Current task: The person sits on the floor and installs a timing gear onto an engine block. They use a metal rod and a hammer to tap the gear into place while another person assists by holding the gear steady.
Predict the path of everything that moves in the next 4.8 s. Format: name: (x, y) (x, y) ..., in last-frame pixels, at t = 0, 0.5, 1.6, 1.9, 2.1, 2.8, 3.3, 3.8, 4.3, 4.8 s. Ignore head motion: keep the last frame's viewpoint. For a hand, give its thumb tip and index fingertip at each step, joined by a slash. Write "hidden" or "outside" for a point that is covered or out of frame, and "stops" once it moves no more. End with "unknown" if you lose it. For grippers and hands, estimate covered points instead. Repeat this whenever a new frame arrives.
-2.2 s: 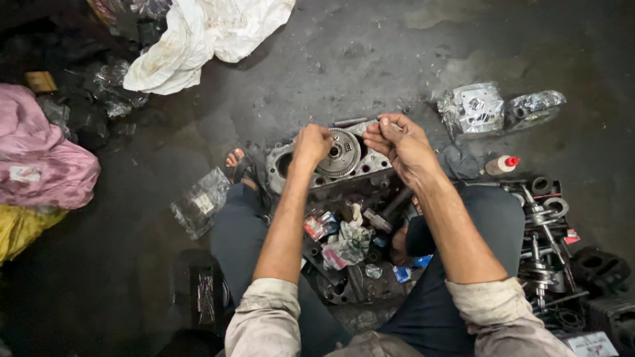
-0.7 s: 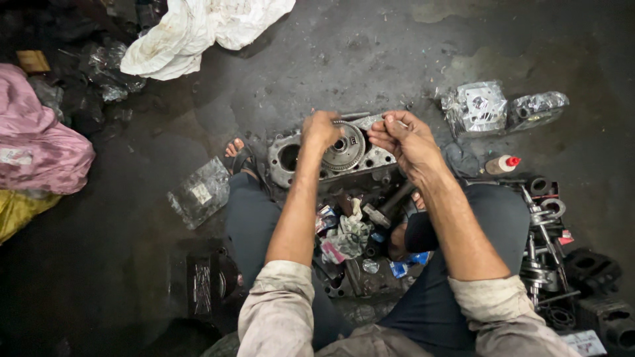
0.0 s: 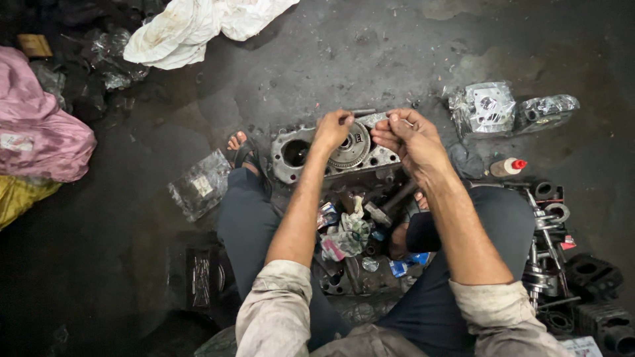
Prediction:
small metal rivets: (406, 122) (407, 127) (403, 127) (402, 127) (389, 128) (403, 128) (411, 126) hidden hidden hidden
left hand: (352, 118)/(350, 114) (349, 122)/(350, 114) (357, 96)/(356, 88) (371, 138)/(376, 116) (373, 141)/(375, 122) (339, 122)/(341, 106) (333, 134)/(332, 128) (322, 131)/(327, 130) (329, 127)/(330, 125) (323, 134)/(326, 132)
right hand: (397, 116)/(390, 116) (396, 118)/(390, 118) (407, 115)/(397, 113) (385, 123)/(374, 115) (379, 129)/(373, 118) (393, 122)/(387, 115) (393, 117)/(396, 120) (387, 121)/(385, 121) (392, 118)/(390, 111) (389, 120)/(387, 114)

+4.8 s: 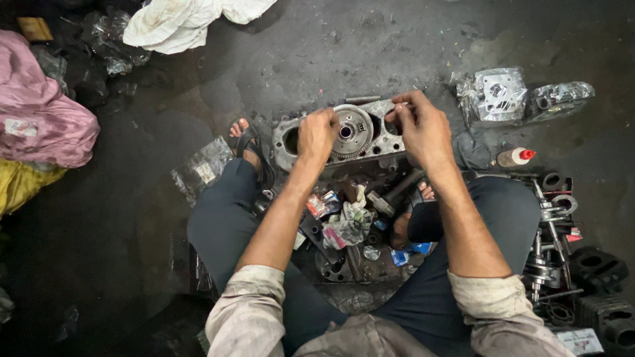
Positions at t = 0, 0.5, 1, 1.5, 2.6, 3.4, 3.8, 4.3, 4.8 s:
left hand: (332, 122)/(335, 120) (337, 124)/(337, 121) (343, 123)/(338, 119) (336, 121)/(338, 112) (345, 128)/(343, 119) (344, 124)/(340, 119) (340, 124)/(341, 116) (341, 123)/(339, 121) (346, 125)/(348, 118)
right hand: (399, 107)/(397, 101) (396, 109)/(395, 105) (401, 104)/(412, 106) (401, 105)/(409, 108) (393, 111)/(402, 112) (395, 113)/(402, 106) (395, 110)/(401, 103) (390, 128)/(405, 125) (378, 133)/(378, 125)

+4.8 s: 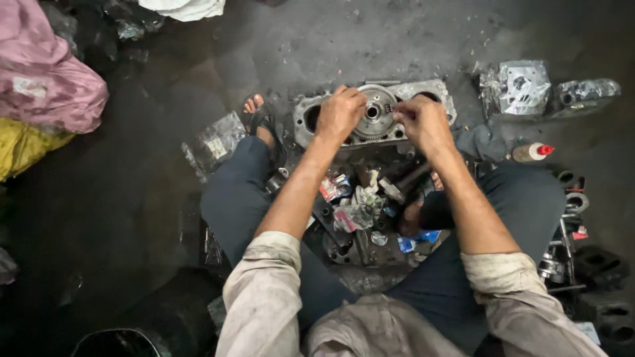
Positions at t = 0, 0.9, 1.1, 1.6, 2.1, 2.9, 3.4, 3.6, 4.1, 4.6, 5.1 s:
round toothed steel gear with slotted drum: (374, 111) (374, 111) (374, 111) (374, 111) (374, 111) (364, 103) stops
left hand: (363, 107)/(366, 100) (365, 106)/(365, 98) (364, 105)/(364, 99) (360, 113)/(360, 105) (350, 108)/(351, 93) (355, 119)/(351, 86) (351, 125)/(354, 87) (356, 125)/(354, 87) (350, 93)/(353, 89) (350, 95)/(350, 89) (355, 98)/(350, 87)
right hand: (396, 116)/(396, 108) (382, 130)/(386, 126) (380, 133)/(382, 123) (382, 142)/(384, 127) (397, 131)/(405, 121) (376, 118)/(380, 118) (378, 113)/(381, 107) (377, 111)/(381, 107) (373, 110)/(384, 100) (384, 121)/(380, 113) (377, 113)/(376, 106)

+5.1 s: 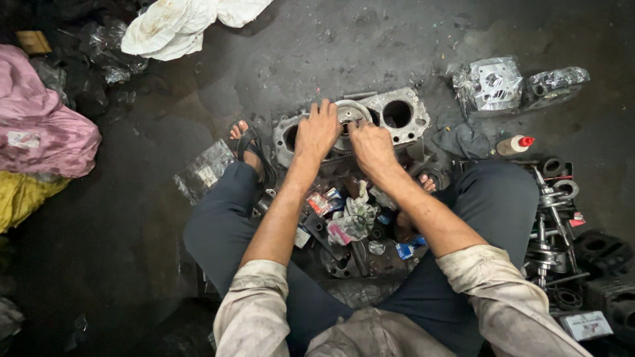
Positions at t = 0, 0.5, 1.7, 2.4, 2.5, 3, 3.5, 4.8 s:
small metal rivets: hidden hidden hidden (357, 116) (353, 112) (410, 136) hidden hidden
left hand: (336, 123)/(329, 113) (335, 125)/(332, 111) (337, 135)/(343, 122) (349, 120)/(346, 113) (344, 116)/(345, 108) (409, 138)/(411, 130) (481, 253)/(518, 219) (355, 152)/(357, 130)
right hand: (359, 136)/(357, 130) (364, 143)/(359, 132) (369, 134)/(368, 133) (358, 116)/(357, 116) (359, 115)/(354, 116) (423, 144)/(418, 135) outside (481, 255)/(469, 242)

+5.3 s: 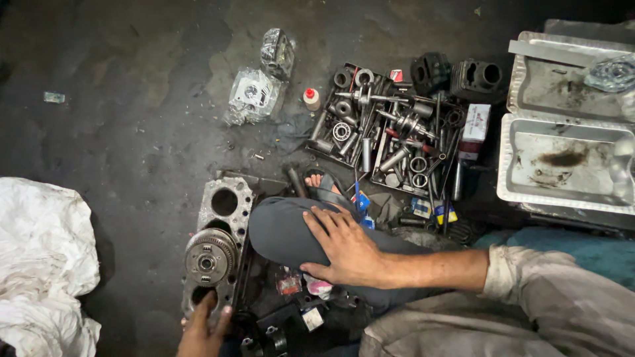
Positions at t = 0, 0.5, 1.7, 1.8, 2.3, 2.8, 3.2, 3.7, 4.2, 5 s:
round toothed steel gear with slotted drum: (209, 259) (209, 259) (211, 240) (210, 237) (217, 233) (211, 250) (168, 279) outside outside outside
flat round metal disc: hidden hidden hidden hidden hidden hidden (218, 271) (222, 264) (328, 324) hidden
left hand: (227, 309)/(212, 291) (227, 308)/(206, 294) (214, 264)/(176, 272) (216, 260)/(175, 274) (219, 256)/(175, 269) (236, 257)/(168, 265) (189, 286)/(121, 307) outside outside outside
right hand: (305, 269)/(308, 211) (295, 264)/(294, 208) (203, 279)/(190, 267) (177, 278)/(156, 268) (193, 250)/(179, 241) (206, 235)/(211, 219) (220, 264)/(194, 247) (246, 265)/(220, 276) (309, 326)/(285, 308) (245, 321)/(224, 316)

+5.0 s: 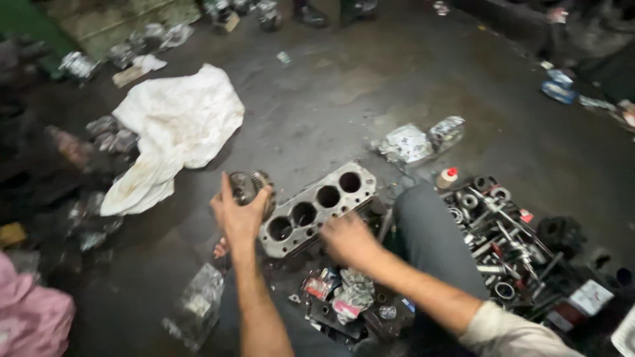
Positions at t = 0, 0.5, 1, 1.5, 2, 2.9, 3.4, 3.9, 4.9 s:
round toothed steel gear with slotted drum: (248, 194) (254, 177) (249, 178) (220, 195) (208, 204) (226, 187) (274, 158) (274, 155) (289, 171)
shiny steel tube: hidden (462, 225) (463, 219) (463, 214) (464, 208) (465, 175) (465, 175) (465, 175) hidden
short thick steel cylinder: hidden (432, 196) (432, 196) (432, 196) (432, 196) (432, 196) (432, 196) (437, 193) (379, 125)
left hand: (269, 192)/(223, 176) (272, 181)/(235, 163) (263, 183)/(231, 164) (213, 202)/(203, 187) (206, 200)/(203, 188) (227, 180)/(218, 168) (276, 152)/(265, 139) (275, 152)/(256, 140) (278, 162)/(281, 161)
right hand: (334, 249)/(326, 233) (438, 277)/(435, 269) (463, 202)/(468, 197) (459, 217)/(476, 209) (464, 213)/(470, 211) (440, 254)/(439, 239) (433, 229)/(438, 215) (424, 193)/(437, 185) (374, 144)/(378, 120)

